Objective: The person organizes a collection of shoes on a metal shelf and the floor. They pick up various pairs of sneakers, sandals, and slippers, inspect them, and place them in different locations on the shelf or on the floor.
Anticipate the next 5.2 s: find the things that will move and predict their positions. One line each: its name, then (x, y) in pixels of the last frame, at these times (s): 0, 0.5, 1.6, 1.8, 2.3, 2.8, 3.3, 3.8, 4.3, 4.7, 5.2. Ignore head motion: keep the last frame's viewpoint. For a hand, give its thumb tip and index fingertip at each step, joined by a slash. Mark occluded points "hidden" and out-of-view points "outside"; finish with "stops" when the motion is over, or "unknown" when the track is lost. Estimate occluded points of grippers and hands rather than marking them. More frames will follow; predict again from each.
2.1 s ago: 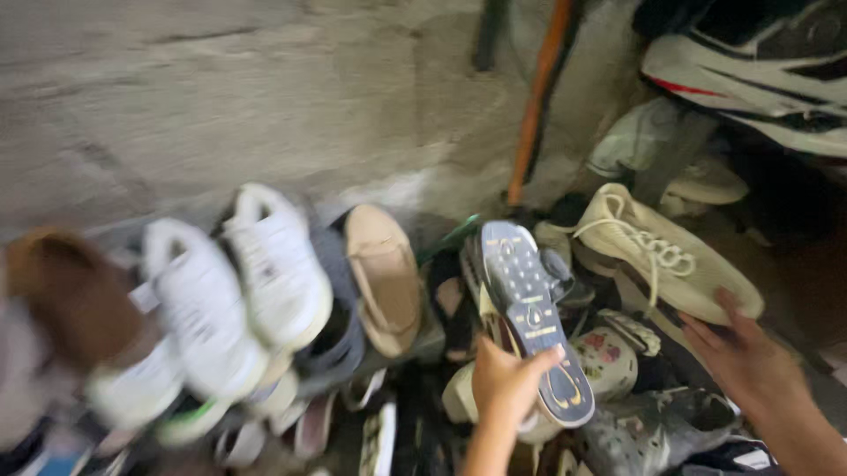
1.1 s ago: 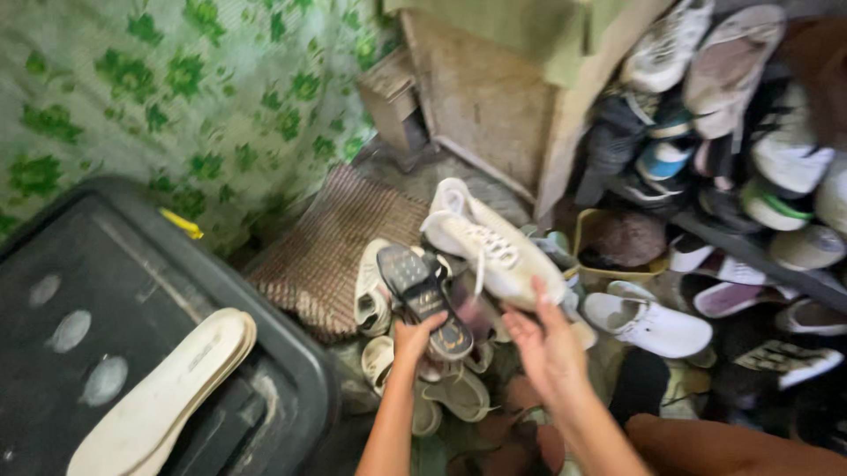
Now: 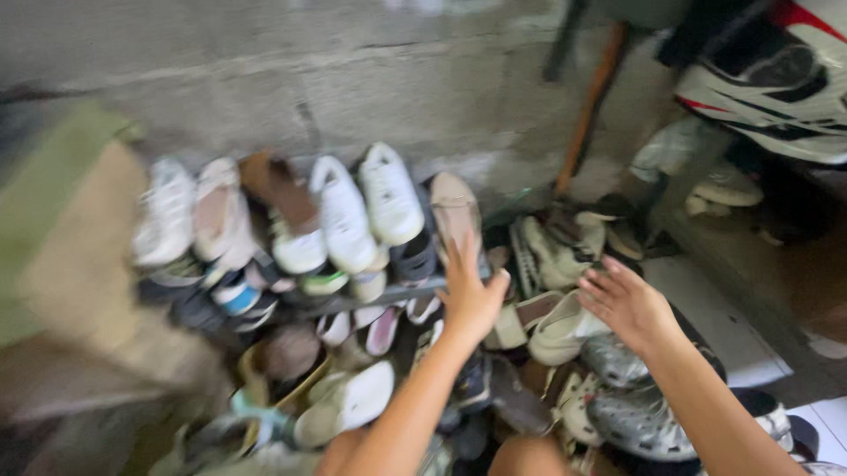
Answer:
bunch of cream and black-and-white striped shoes: (549, 254) (543, 244) (553, 221) (593, 177) (330, 307) outside outside outside stops
left hand: (501, 278)/(461, 233) (529, 290)/(516, 255) (508, 268)/(505, 235) (508, 228)/(488, 193) (292, 337)/(267, 290) outside outside (279, 466)/(267, 442) (560, 284)/(550, 248) (576, 277)/(570, 241) (572, 287)/(564, 258)
right hand: (613, 269)/(600, 261) (544, 273)/(569, 258) (549, 235)/(580, 208) (590, 205)/(629, 163) (348, 314)/(342, 294) outside (277, 413)/(285, 403) (413, 311)/(404, 304) (632, 294)/(625, 290) (653, 266)/(649, 262) (620, 240)/(644, 258)

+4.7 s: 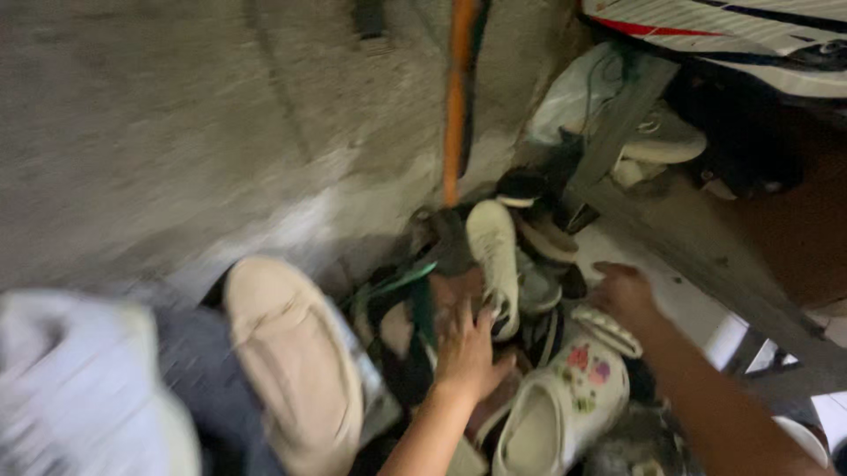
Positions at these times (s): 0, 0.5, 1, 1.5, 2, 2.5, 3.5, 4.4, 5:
white sneaker and grey sandal bunch: (476, 264) (473, 274) (479, 271) (473, 273) (478, 278) (462, 270) hidden outside outside
pair of black sneakers with white and tan soles: (536, 214) (536, 214) (534, 215) (541, 223) (537, 224) (541, 235) outside hidden outside
left hand: (512, 359)/(486, 299) (508, 354)/(486, 303) (508, 348)/(498, 296) (506, 348)/(494, 298) (504, 356)/(489, 330) (490, 360)/(484, 343) unknown
right hand: (602, 275)/(595, 265) (551, 249)/(585, 258) (541, 228)/(550, 209) (565, 234)/(565, 249) (554, 238)/(561, 248) (554, 243)/(555, 245) outside unknown

